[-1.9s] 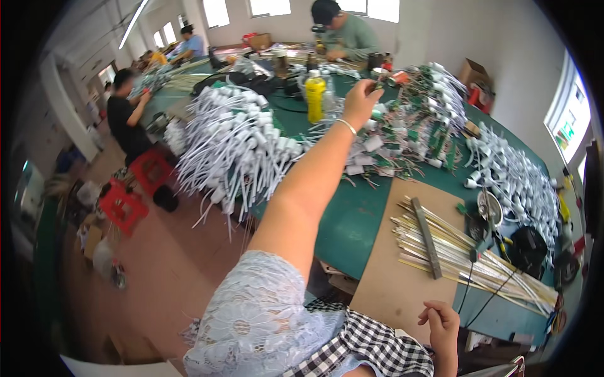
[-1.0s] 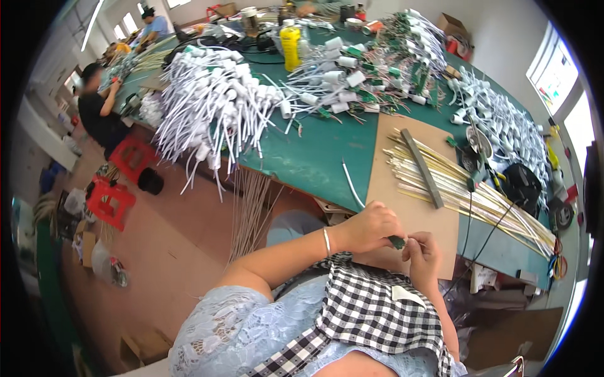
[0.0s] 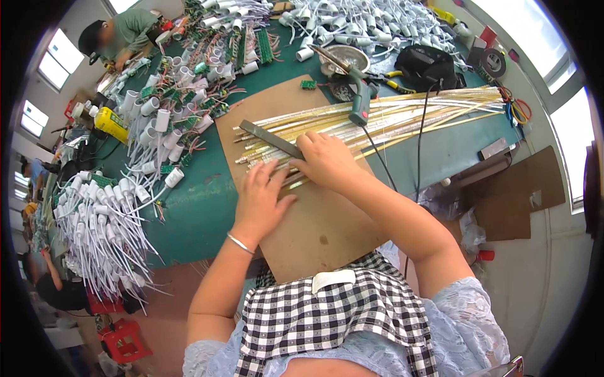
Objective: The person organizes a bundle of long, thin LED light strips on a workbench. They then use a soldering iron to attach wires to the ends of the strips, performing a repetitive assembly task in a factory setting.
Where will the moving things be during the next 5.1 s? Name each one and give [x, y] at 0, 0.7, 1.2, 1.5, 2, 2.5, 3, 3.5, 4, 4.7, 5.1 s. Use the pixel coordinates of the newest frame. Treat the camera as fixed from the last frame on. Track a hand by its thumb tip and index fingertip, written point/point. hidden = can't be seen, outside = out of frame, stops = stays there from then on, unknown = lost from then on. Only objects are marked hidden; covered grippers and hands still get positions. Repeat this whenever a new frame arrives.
dark metal bar: [278, 142] [257, 101] [270, 108] stops
bundle of white and yellow LED strips: [373, 124] [379, 122] [395, 120] [388, 115] [394, 119] [390, 123] [386, 123] [383, 124] [375, 125] [377, 131] [401, 126]
left hand: [291, 197]/[285, 169] [280, 192]/[260, 155] [274, 193]/[262, 158] [265, 161]/[258, 131] [290, 180]/[285, 145] [300, 190]/[302, 156] [314, 191]/[313, 158] [327, 185]/[329, 161] [323, 131]/[324, 119] [336, 168]/[337, 152] [334, 187]/[338, 159]
right hand: [297, 160]/[304, 149] [265, 105]/[263, 104] [422, 120]/[421, 110] [444, 114]/[443, 102] [442, 120]/[436, 110] [448, 124]/[442, 116] [432, 110]/[428, 107] [423, 112]/[426, 124] [403, 120]/[403, 115] [400, 140]/[397, 134] [384, 146]/[391, 139]

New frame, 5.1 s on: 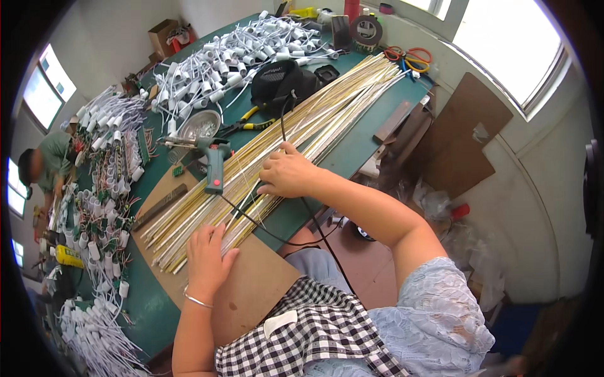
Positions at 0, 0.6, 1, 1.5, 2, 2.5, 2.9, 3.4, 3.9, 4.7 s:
bundle of white and yellow LED strips: [274, 162] [264, 167] [271, 162] [268, 170] [260, 172] [264, 169] [274, 162] [279, 154] [284, 152] [283, 157]
left hand: [234, 252]/[223, 228] [237, 256]/[226, 231] [218, 240]/[208, 217] [233, 242]/[221, 220] [247, 239]/[234, 222] [244, 238]/[233, 227] [248, 256]/[235, 242] [241, 261]/[228, 239] stops
right hand: [262, 193]/[270, 180] [319, 131]/[316, 128] [316, 130]/[316, 128] [324, 137]/[322, 135] [308, 145]/[307, 136] [298, 162]/[303, 159] [324, 125]/[327, 125] [339, 107]/[339, 107] [344, 97]/[344, 93] [361, 101]/[350, 97]

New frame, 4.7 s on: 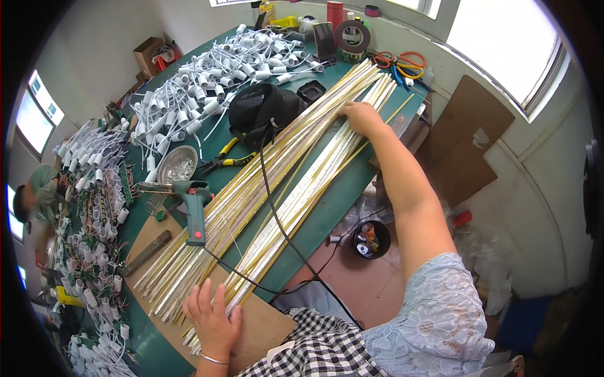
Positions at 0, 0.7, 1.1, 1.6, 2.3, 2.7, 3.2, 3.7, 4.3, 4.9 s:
bundle of white and yellow LED strips: [269, 193] [269, 195] [255, 221] [240, 236] [229, 277] [222, 292] [217, 298] [212, 282] [223, 280] [219, 284]
left hand: [234, 308]/[219, 286] [236, 307]/[220, 283] [237, 307]/[224, 282] [245, 312]/[218, 285] [195, 342]/[171, 328] [165, 355]/[164, 330] [184, 361]/[176, 332] [229, 361]/[195, 335] [242, 375]/[214, 349] [233, 365]/[205, 341]
right hand: [352, 117]/[339, 114] [346, 120]/[343, 117] [337, 141]/[321, 144] [311, 167]/[289, 157] [251, 301]/[223, 294] [243, 307]/[221, 308] [258, 332]/[230, 307] [244, 346]/[220, 316] [262, 351]/[237, 325] [248, 347]/[225, 318]

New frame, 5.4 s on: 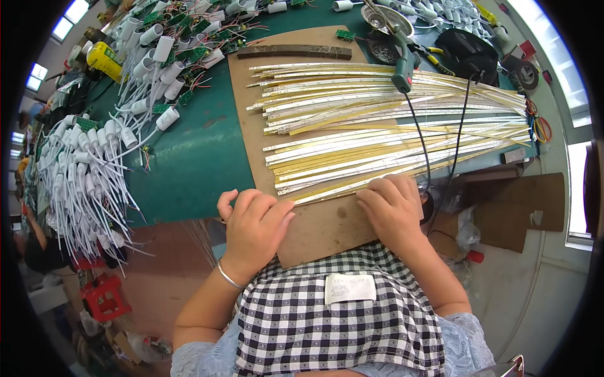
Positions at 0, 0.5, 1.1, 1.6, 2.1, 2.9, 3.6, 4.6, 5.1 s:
left hand: [288, 217]/[288, 207] [292, 233]/[295, 227] [285, 209]/[283, 207] [291, 222]/[288, 207] [282, 218]/[278, 203] [281, 205]/[276, 201] [291, 232]/[272, 189] [276, 198]/[279, 193] [278, 195]/[276, 188]
right hand: [364, 203]/[363, 193] [372, 222]/[362, 205] [369, 188]/[367, 184] [352, 216]/[353, 177] [352, 247]/[351, 201] unknown

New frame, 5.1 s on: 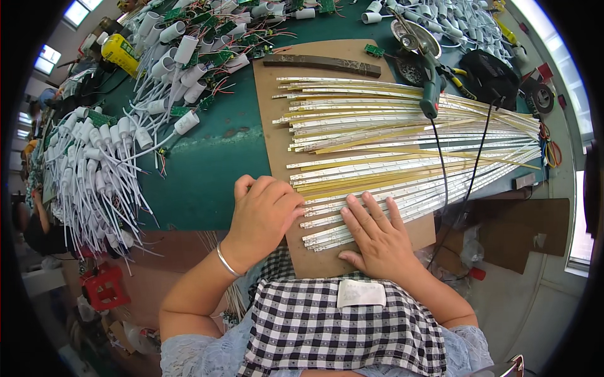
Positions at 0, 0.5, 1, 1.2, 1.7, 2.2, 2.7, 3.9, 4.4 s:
left hand: [299, 211]/[297, 204] [297, 198]/[297, 195] [299, 199]/[294, 196] [301, 197]/[302, 186] [298, 195]/[298, 193] [293, 193]/[296, 186] [301, 184]/[298, 179] [310, 243]/[295, 197] [302, 213]/[294, 177]

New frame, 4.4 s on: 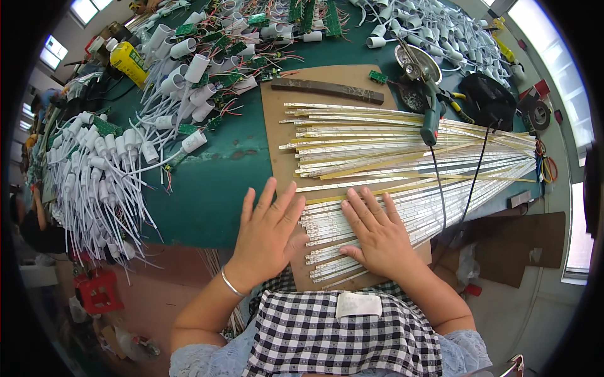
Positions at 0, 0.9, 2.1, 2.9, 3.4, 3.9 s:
bundle of white and yellow LED strips: [411, 176] [411, 177] [410, 183] [412, 182] [418, 171] [429, 172]
left hand: [305, 235]/[299, 201] [302, 202]/[301, 200] [334, 243]/[329, 190] [338, 242]/[333, 190] [328, 239]/[329, 188] [316, 237]/[319, 188]
right hand: [339, 251]/[345, 204] [333, 250]/[341, 205] [388, 191]/[387, 180] [396, 173]/[390, 170] [390, 188]/[389, 184] [436, 177]/[437, 164]

